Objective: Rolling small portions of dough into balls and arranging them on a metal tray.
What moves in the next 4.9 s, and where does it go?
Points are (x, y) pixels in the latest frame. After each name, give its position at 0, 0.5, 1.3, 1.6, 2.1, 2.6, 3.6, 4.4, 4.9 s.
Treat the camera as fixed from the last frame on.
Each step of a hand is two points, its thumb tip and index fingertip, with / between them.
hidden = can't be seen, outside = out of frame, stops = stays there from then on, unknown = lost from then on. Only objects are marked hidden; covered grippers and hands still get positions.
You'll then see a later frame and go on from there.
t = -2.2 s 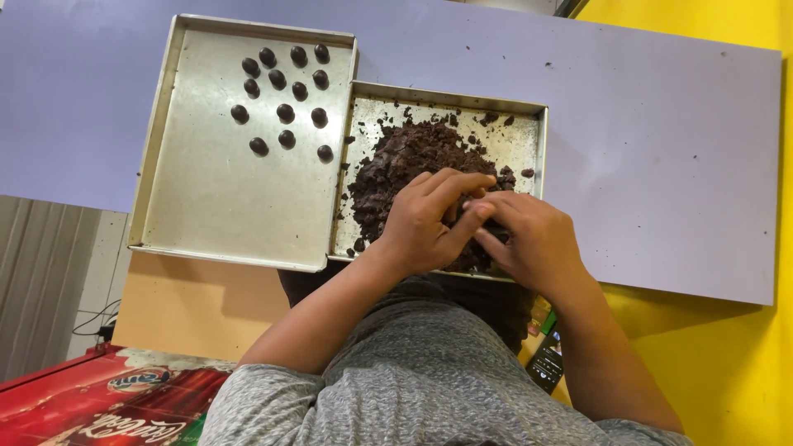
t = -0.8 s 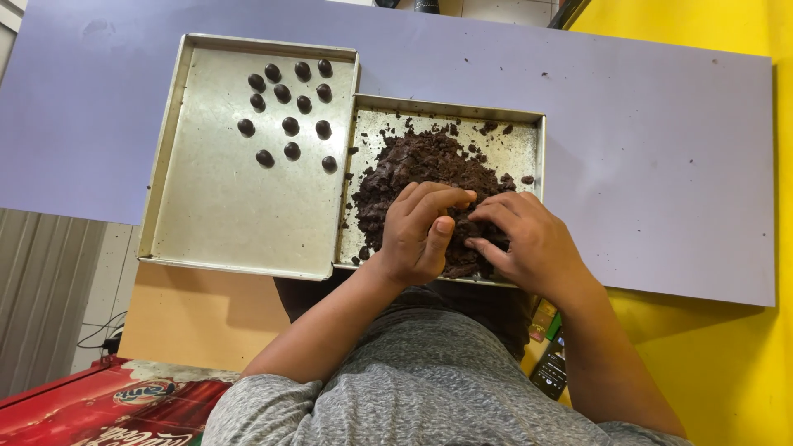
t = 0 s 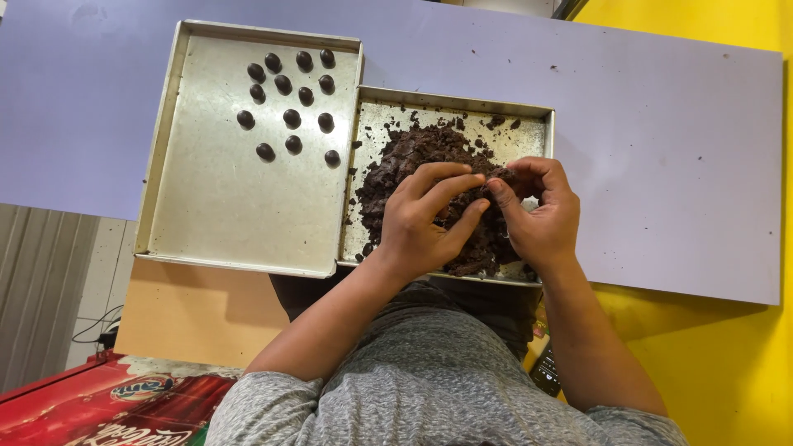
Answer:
small chocolate dough ball: (502, 178) (502, 192) (501, 199) (500, 199) (501, 209) (511, 210) hidden hidden (505, 185)
left hand: (484, 197)/(485, 176) (487, 200)/(491, 176) (491, 204)/(493, 181) (493, 207)/(498, 179) (493, 216)/(502, 192) (500, 225)/(508, 202) (472, 176)/(479, 128) (388, 133)/(451, 95) (491, 170)/(500, 165)
right hand: (492, 181)/(513, 162) (495, 199)/(502, 175) (507, 203)/(504, 180) (500, 214)/(503, 179) (502, 214)/(502, 193) (507, 214)/(509, 200) (497, 197)/(509, 181) (451, 217)/(433, 209) (494, 191)/(508, 174)

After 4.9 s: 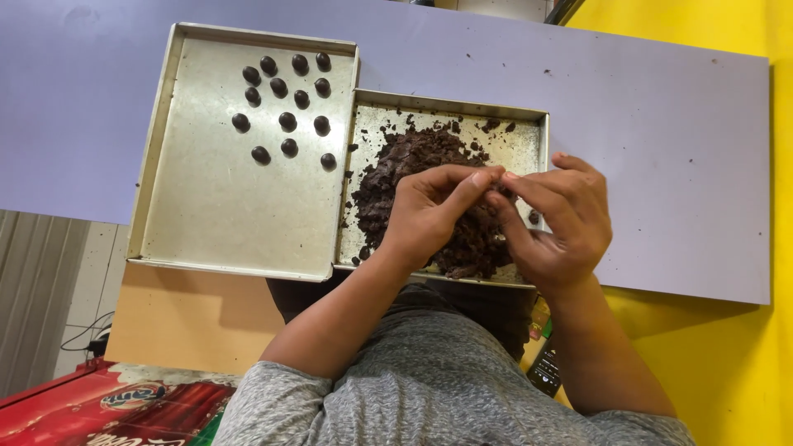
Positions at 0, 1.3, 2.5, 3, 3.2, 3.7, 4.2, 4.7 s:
left hand: (487, 172)/(495, 167) (396, 154)/(471, 118) (378, 146)/(455, 110) (368, 138)/(438, 96) (379, 142)/(457, 107) (361, 139)/(433, 97) (358, 134)/(427, 85) (391, 133)/(469, 96)
right hand: (490, 193)/(504, 176) (427, 250)/(429, 177) (440, 233)/(428, 187) (441, 255)/(420, 217) (440, 230)/(425, 189) (447, 222)/(426, 192) (439, 255)/(415, 215) (441, 262)/(417, 192)

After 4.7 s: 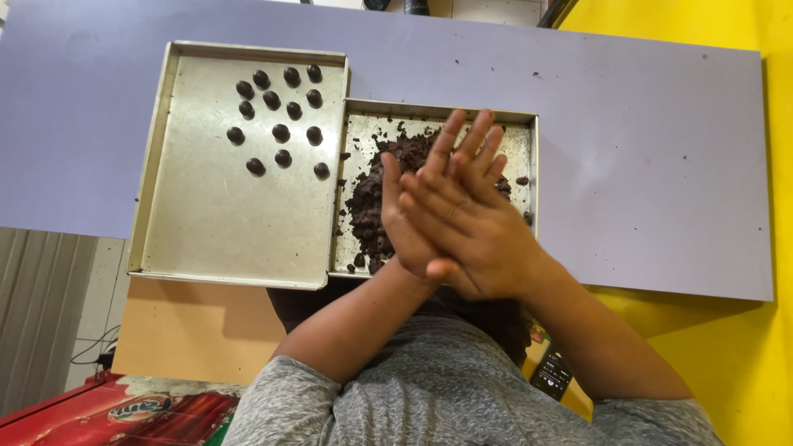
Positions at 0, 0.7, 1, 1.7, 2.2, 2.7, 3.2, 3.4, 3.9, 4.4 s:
left hand: (376, 145)/(452, 105) (357, 149)/(415, 104) (413, 218)/(434, 128) (376, 185)/(423, 120) (360, 148)/(445, 93) (360, 166)/(440, 106) (363, 180)/(433, 117) (374, 192)/(434, 124) (393, 187)/(432, 130) (394, 174)/(462, 132)
right hand: (429, 270)/(404, 202) (439, 247)/(422, 201) (402, 261)/(390, 176) (396, 291)/(366, 196) (394, 310)/(357, 207) (380, 323)/(339, 218) (398, 323)/(358, 226) (436, 262)/(419, 159) (411, 264)/(385, 172) (408, 278)/(379, 190)

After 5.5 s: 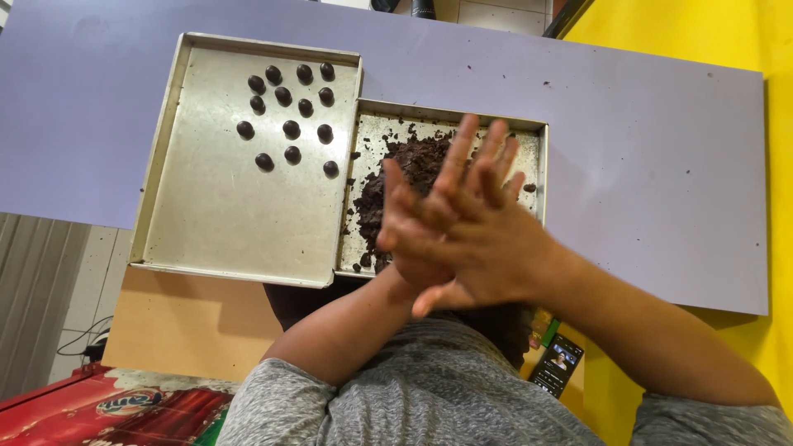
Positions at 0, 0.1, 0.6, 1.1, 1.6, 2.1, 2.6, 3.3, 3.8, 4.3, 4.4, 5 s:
small chocolate dough ball: hidden hidden hidden hidden hidden hidden hidden hidden (430, 210) (452, 199) hidden hidden
left hand: (385, 163)/(475, 117) (411, 174)/(506, 140) (437, 176)/(534, 150) (404, 150)/(507, 128) (386, 152)/(491, 121) (375, 282)/(371, 194) (415, 197)/(473, 129) (494, 254)/(552, 206) (373, 144)/(444, 118) (383, 147)/(463, 117) (396, 149)/(478, 124) (418, 163)/(482, 146)
right hand: (420, 336)/(371, 239) (416, 334)/(377, 238) (403, 385)/(347, 307) (412, 373)/(349, 313) (434, 373)/(357, 291) (417, 364)/(352, 279) (404, 380)/(339, 301) (433, 322)/(388, 225) (448, 280)/(432, 219) (459, 264)/(453, 202) (451, 277)/(440, 216) (462, 222)/(459, 211)

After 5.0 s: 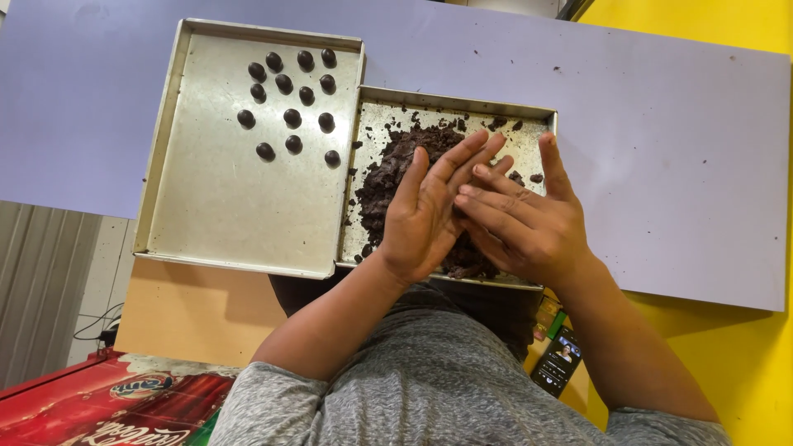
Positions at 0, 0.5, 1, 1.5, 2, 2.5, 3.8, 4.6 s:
small chocolate dough ball: hidden hidden hidden (223, 170) (238, 181) stops
left hand: (419, 153)/(487, 135) (474, 217)/(480, 199) (413, 227)/(418, 205) (232, 174)/(222, 158) (243, 185)/(235, 164) (250, 170)/(229, 151) (501, 201)/(501, 187) (490, 196)/(492, 183)
right hand: (464, 214)/(461, 203) (470, 216)/(481, 201) (460, 221)/(468, 173) (490, 211)/(493, 194) (501, 208)/(498, 190) (491, 206)/(492, 195) (513, 187)/(493, 172) (532, 199)/(520, 185)

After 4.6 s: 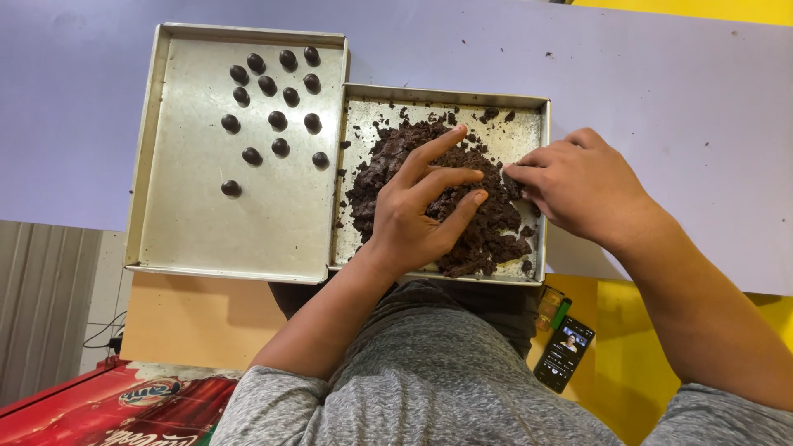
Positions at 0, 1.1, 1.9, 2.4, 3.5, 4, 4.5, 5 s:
small lump of chocolate dough: (513, 185) (484, 181) (488, 186) (487, 197) (487, 185) (499, 191) (490, 192) (485, 194)
left hand: (479, 193)/(480, 179) (472, 190)/(475, 163) (472, 189)/(474, 170) (476, 196)/(477, 176) (467, 197)/(478, 180) (482, 214)/(489, 185) (472, 197)/(478, 186) (464, 192)/(470, 183)
right hand: (528, 191)/(514, 177) (486, 181)/(488, 165) (473, 200)/(490, 165) (475, 196)/(484, 182) (495, 190)/(500, 169) (490, 191)/(503, 171) (483, 202)/(497, 174) (484, 202)/(495, 176)

